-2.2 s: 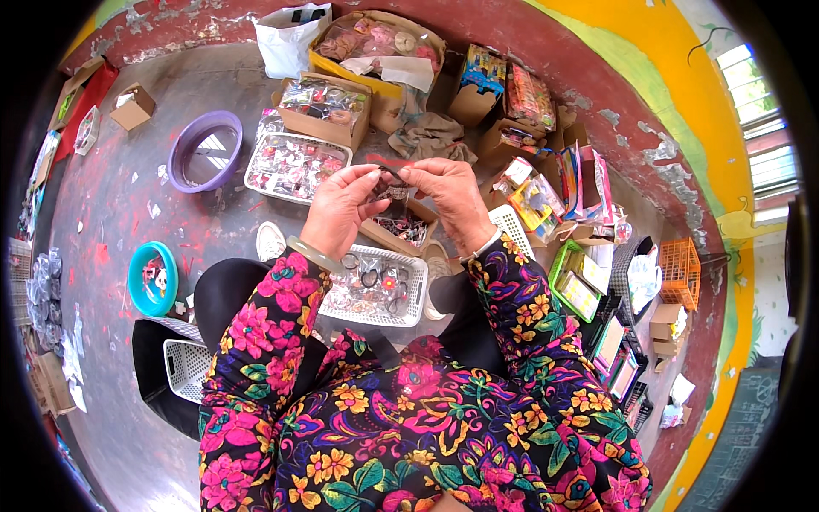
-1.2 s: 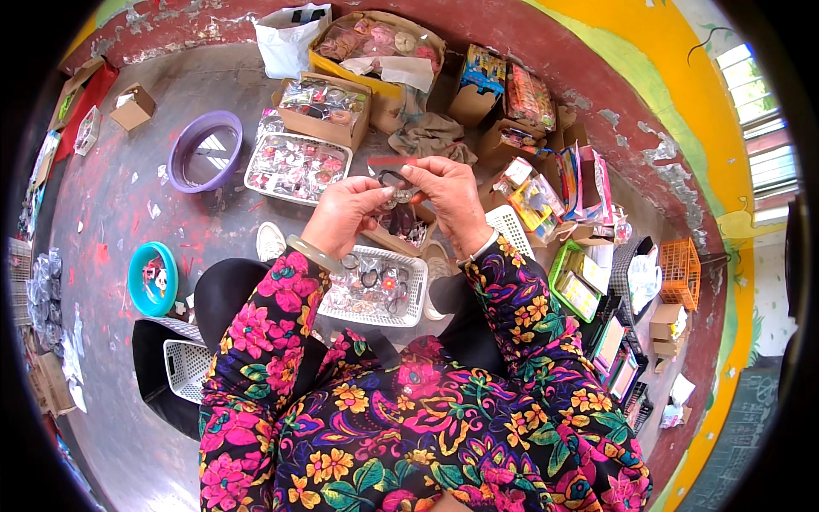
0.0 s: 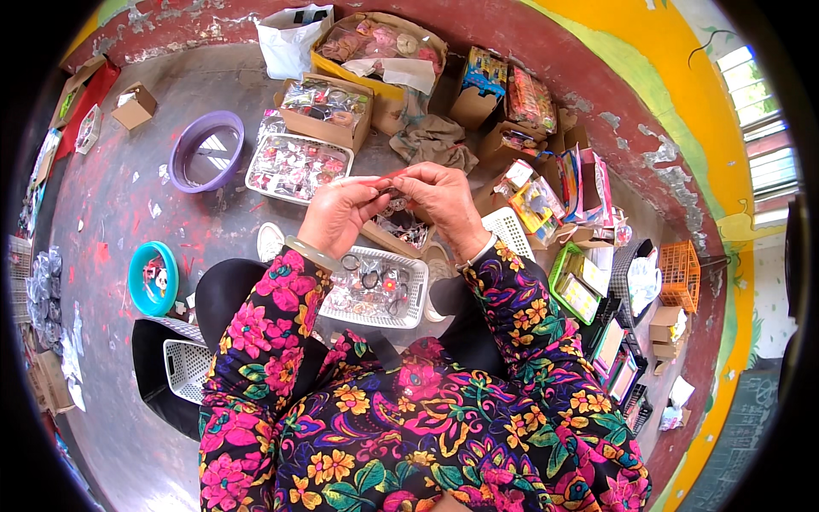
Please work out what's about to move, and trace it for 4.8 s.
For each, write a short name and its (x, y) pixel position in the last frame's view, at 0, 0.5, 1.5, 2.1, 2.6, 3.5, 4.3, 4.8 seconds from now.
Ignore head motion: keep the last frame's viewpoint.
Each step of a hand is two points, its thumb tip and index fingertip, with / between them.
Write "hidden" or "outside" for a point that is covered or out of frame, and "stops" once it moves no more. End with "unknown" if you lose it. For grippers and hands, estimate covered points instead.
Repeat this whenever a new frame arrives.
small clear plastic bag with dark hair tie: (394, 197) (396, 199) (392, 195) (391, 217) (389, 222) (394, 204) (391, 199) (365, 209)
thin red adhesive backing strip: (388, 178) (385, 172) (385, 168) hidden hidden (407, 177) (561, 244) hidden
left hand: (372, 187)/(382, 180) (371, 180)/(383, 177) (366, 179)/(379, 177) (386, 192)/(400, 191) (392, 198)/(400, 196) (381, 182)/(392, 185) (368, 176)/(381, 175) (350, 176)/(360, 175)
right hand: (401, 178)/(395, 180) (402, 178)/(399, 182) (422, 159)/(421, 155) (396, 192)/(397, 186) (398, 197)/(401, 189) (417, 166)/(416, 163) (564, 249)/(559, 248) (526, 371)/(525, 373)

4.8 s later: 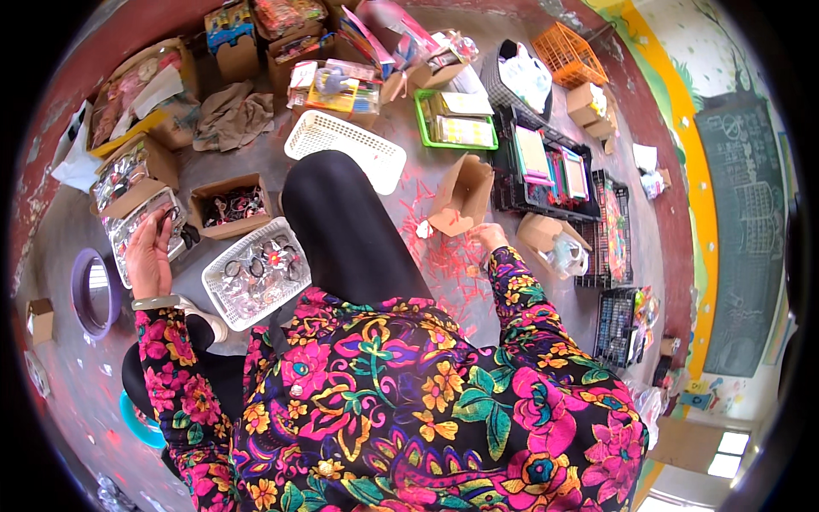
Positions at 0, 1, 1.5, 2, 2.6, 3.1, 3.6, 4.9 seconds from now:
small clear plastic bag with dark hair tie: (179, 230) (186, 233) (186, 233) (187, 230) (191, 216) (154, 214) (178, 210) (184, 216)
right hand: (468, 232)/(468, 235) (492, 251)/(485, 247) (487, 233)/(477, 230) (481, 216)/(473, 223) (408, 157)/(406, 165) (158, 204)/(158, 199) (171, 185)/(171, 188) (179, 190)/(171, 198)

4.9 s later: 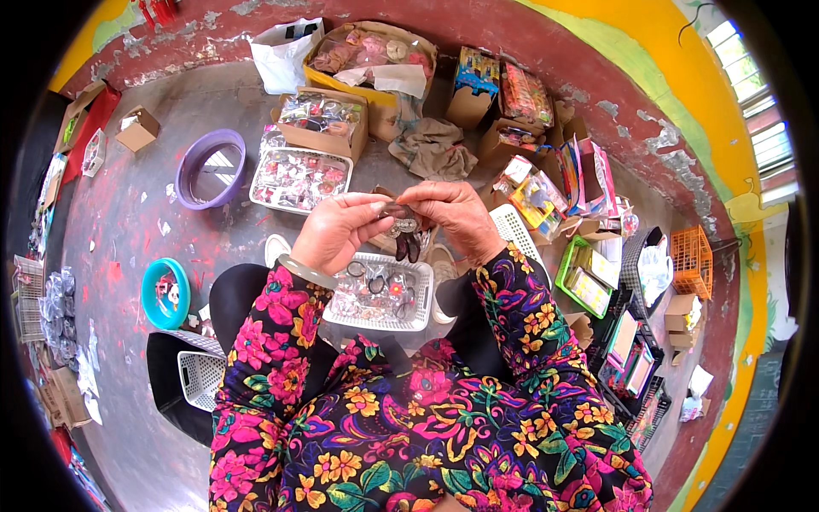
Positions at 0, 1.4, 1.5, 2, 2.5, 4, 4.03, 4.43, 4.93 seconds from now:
left hand: (375, 203)/(389, 199) (377, 199)/(387, 192) (380, 198)/(390, 193) (379, 195)/(391, 186) (388, 220)/(390, 212) (387, 213)/(390, 215) (385, 212)/(389, 214) (375, 200)/(383, 207) (370, 192)/(379, 197)
right hand: (417, 203)/(402, 201) (410, 197)/(404, 192) (410, 201)/(404, 197) (414, 196)/(410, 194) (400, 220)/(399, 217) (405, 219)/(404, 218) (405, 217)/(405, 217) (411, 204)/(411, 212) (405, 200)/(404, 202)

